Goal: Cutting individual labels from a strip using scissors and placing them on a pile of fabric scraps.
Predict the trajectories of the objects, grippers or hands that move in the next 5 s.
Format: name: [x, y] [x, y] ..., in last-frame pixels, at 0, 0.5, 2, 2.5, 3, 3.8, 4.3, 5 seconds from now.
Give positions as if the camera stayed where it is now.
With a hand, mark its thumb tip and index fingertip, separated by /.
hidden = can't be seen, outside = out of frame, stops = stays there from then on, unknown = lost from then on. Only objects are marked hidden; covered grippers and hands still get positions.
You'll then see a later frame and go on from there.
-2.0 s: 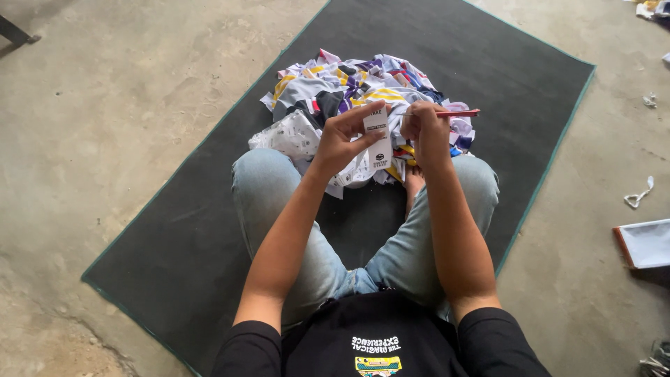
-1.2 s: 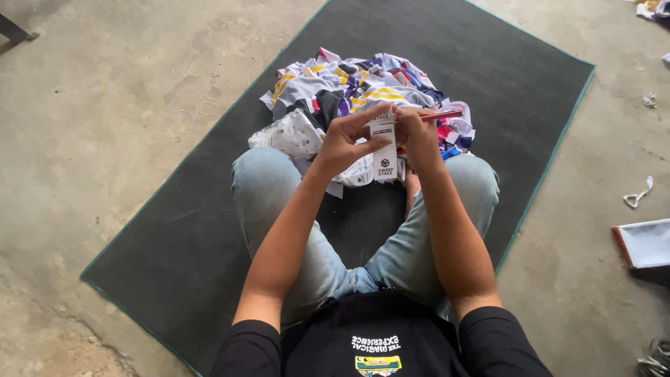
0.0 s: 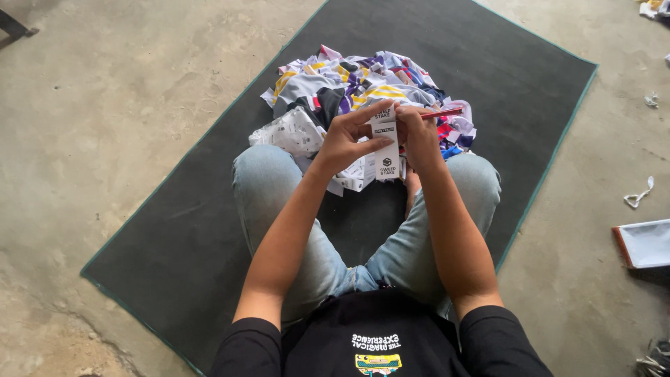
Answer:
white printed label strip: [385, 141] [385, 142] [385, 142] [385, 142] [385, 141] [384, 142] [367, 129] [338, 163]
small red and black scissors: [437, 113] [436, 114] [431, 116] [426, 117] [426, 116] [434, 115] [454, 121] [385, 143]
left hand: [389, 142]/[389, 97] [389, 142]/[388, 95] [391, 144]/[391, 98] [391, 142]/[392, 97] [391, 142]/[391, 96] [391, 142]/[389, 97] [370, 115]/[365, 86] [342, 111]/[344, 99]
right hand: [396, 108]/[397, 132] [395, 106]/[400, 129] [387, 111]/[385, 131] [389, 109]/[383, 132] [388, 108]/[383, 133] [393, 110]/[398, 134] [410, 111]/[407, 137] [364, 146]/[367, 145]

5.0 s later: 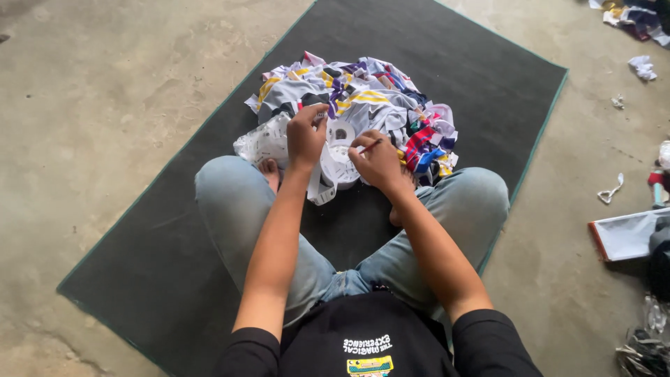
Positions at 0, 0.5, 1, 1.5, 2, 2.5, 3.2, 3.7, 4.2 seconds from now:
white printed label strip: [323, 168] [318, 184] [327, 173] [333, 174] [331, 173] [317, 193] [318, 185] [318, 195] [321, 196]
small red and black scissors: [370, 147] [370, 158] [359, 179] [378, 173] [378, 173] [380, 166] [402, 173] [382, 178] [380, 162]
left hand: [326, 116]/[328, 104] [323, 140]/[319, 132] [330, 168]/[332, 161] [337, 171]/[338, 165] [335, 166]/[336, 160] [341, 216]/[343, 217] [344, 209]/[343, 209] [360, 201]/[358, 201] [356, 181]/[355, 184]
right hand: [349, 150]/[351, 149] [346, 164]/[336, 165] [356, 174]/[350, 177] [357, 179]/[340, 179] [357, 180]/[342, 178] [359, 171]/[353, 170] [389, 161]/[379, 161] [374, 163]/[363, 170] [366, 148]/[358, 156]

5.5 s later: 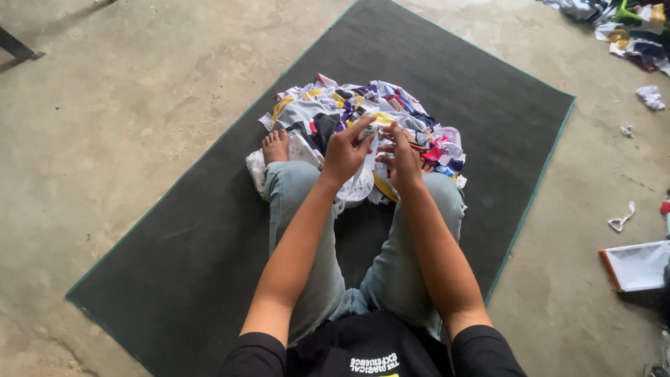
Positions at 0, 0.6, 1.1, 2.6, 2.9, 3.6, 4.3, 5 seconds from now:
white printed label strip: [370, 147] [375, 134] [367, 151] [372, 157] [377, 171] [352, 157] [357, 155] [372, 154]
small red and black scissors: [410, 146] [408, 140] [386, 156] [379, 163] [395, 153] [365, 189] [372, 165] [399, 161]
left hand: [371, 136]/[374, 115] [385, 145]/[384, 125] [377, 140]/[379, 126] [376, 137]/[378, 133] [378, 147]/[367, 122] [347, 127]/[346, 108] [354, 135]/[351, 119] [379, 152]/[382, 154]
right hand: [395, 121]/[385, 130] [388, 120]/[383, 122] [364, 157]/[357, 161] [376, 165]/[372, 168] [380, 152]/[377, 165] [367, 193]/[364, 194] [368, 170]/[367, 175] [416, 135]/[379, 136]

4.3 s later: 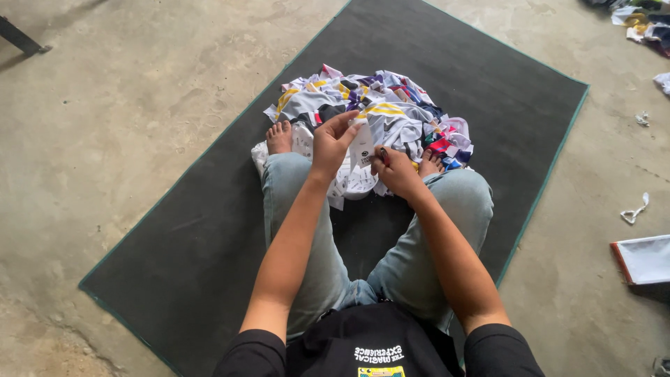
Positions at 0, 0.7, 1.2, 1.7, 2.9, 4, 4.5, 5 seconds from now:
white printed label strip: [362, 146] [378, 145] [376, 169] [377, 174] [381, 163] [381, 146] [370, 145] [372, 143]
small red and black scissors: [378, 156] [405, 151] [410, 148] [406, 146] [389, 140] [409, 118] [402, 121] [403, 123]
left hand: [360, 124]/[356, 109] [385, 142]/[388, 145] [399, 168]/[392, 166] [392, 158]/[385, 162] [390, 149]/[389, 155] [382, 148]/[374, 107] [369, 144]/[367, 111] [372, 146]/[372, 114]
right hand: [374, 161]/[373, 166] [424, 124]/[385, 126] [423, 123]/[390, 132] [438, 117]/[414, 118] [388, 130]/[395, 133] [401, 111]/[410, 117] [395, 121]/[405, 122] [397, 115]/[403, 124]

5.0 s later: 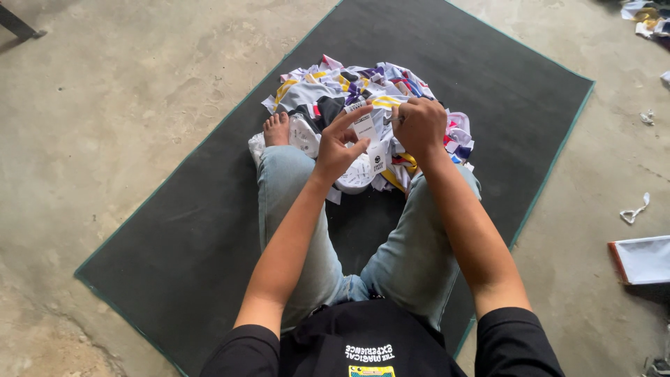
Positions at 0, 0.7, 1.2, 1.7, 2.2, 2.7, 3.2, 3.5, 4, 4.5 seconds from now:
small red and black scissors: [401, 117] [395, 121] [384, 129] [381, 127] [383, 130] [389, 120] [390, 121] [385, 124] stops
left hand: [368, 140]/[369, 107] [372, 145]/[374, 105] [383, 135]/[386, 126] [375, 130]/[375, 126] [378, 131]/[378, 128] [365, 127]/[366, 109] [375, 142]/[368, 101] [381, 149]/[374, 101] stops
right hand: [396, 109]/[401, 118] [391, 112]/[397, 120] [384, 125]/[391, 130] [376, 129]/[384, 126] [384, 131]/[394, 136] [394, 119]/[400, 124] [398, 119]/[403, 123] [386, 122]/[395, 125] stops

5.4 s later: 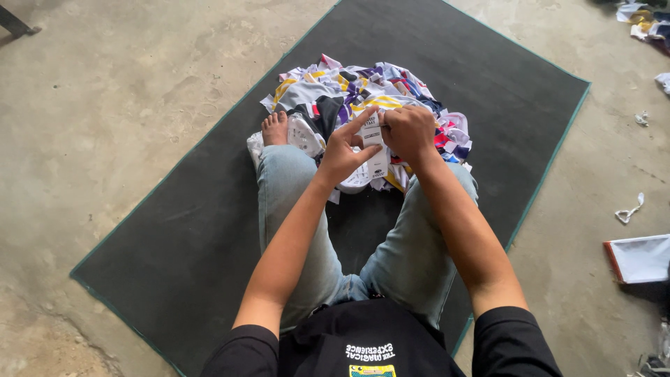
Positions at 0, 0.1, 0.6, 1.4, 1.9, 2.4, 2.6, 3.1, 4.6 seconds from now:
small red and black scissors: [382, 125] [382, 125] [382, 124] [382, 124] [382, 125] [381, 125] [382, 119] [395, 121] [410, 112]
left hand: [380, 149]/[374, 102] [381, 148]/[375, 101] [380, 147]/[373, 101] [382, 148]/[374, 102] [380, 149]/[374, 104] [381, 149]/[374, 104] [378, 144]/[368, 99] [377, 133]/[365, 101] [367, 125]/[370, 121]
right hand: [383, 123]/[390, 126] [383, 124]/[390, 127] [384, 121]/[391, 126] [382, 122]/[389, 126] [380, 120]/[387, 125] [378, 123]/[386, 126] [380, 113]/[393, 124] [379, 117]/[399, 130] [402, 125]/[412, 111]

